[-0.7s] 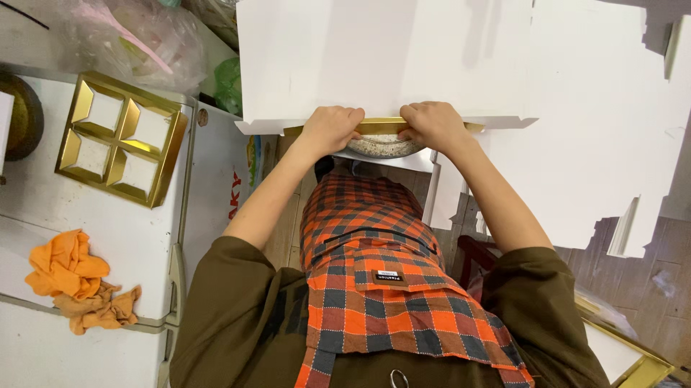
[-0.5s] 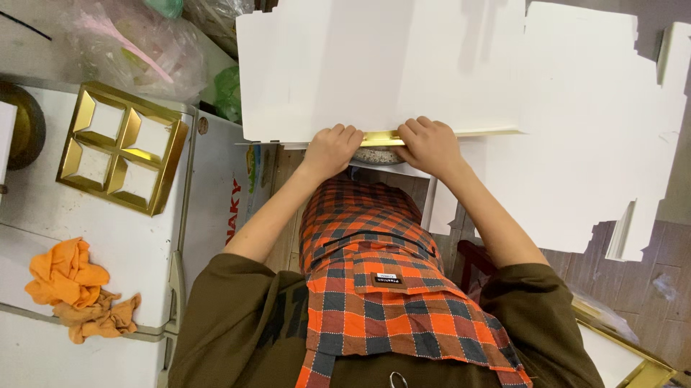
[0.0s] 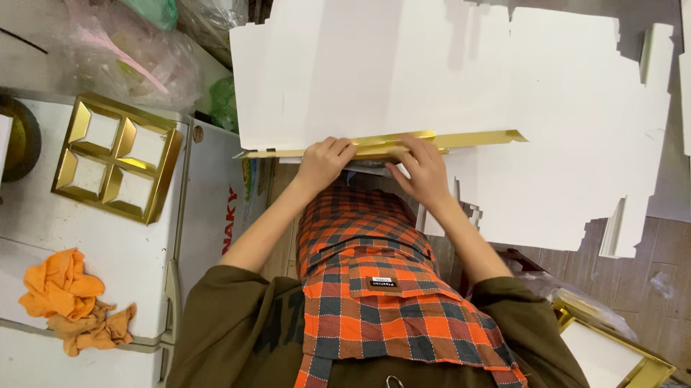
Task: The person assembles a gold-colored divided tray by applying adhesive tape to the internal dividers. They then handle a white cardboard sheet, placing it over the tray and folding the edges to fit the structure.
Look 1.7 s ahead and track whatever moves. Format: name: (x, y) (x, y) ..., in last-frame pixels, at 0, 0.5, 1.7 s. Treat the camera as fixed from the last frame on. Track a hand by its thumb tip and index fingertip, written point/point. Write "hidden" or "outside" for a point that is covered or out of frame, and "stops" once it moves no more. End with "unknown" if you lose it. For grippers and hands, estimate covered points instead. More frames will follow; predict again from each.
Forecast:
white cardboard sheet with gold flaps: (376, 70) (406, 112) (388, 81)
left hand: (347, 153)/(350, 150) (399, 223)/(396, 205) (349, 171)/(354, 179)
right hand: (390, 167)/(397, 159) (430, 226)/(433, 212) unknown

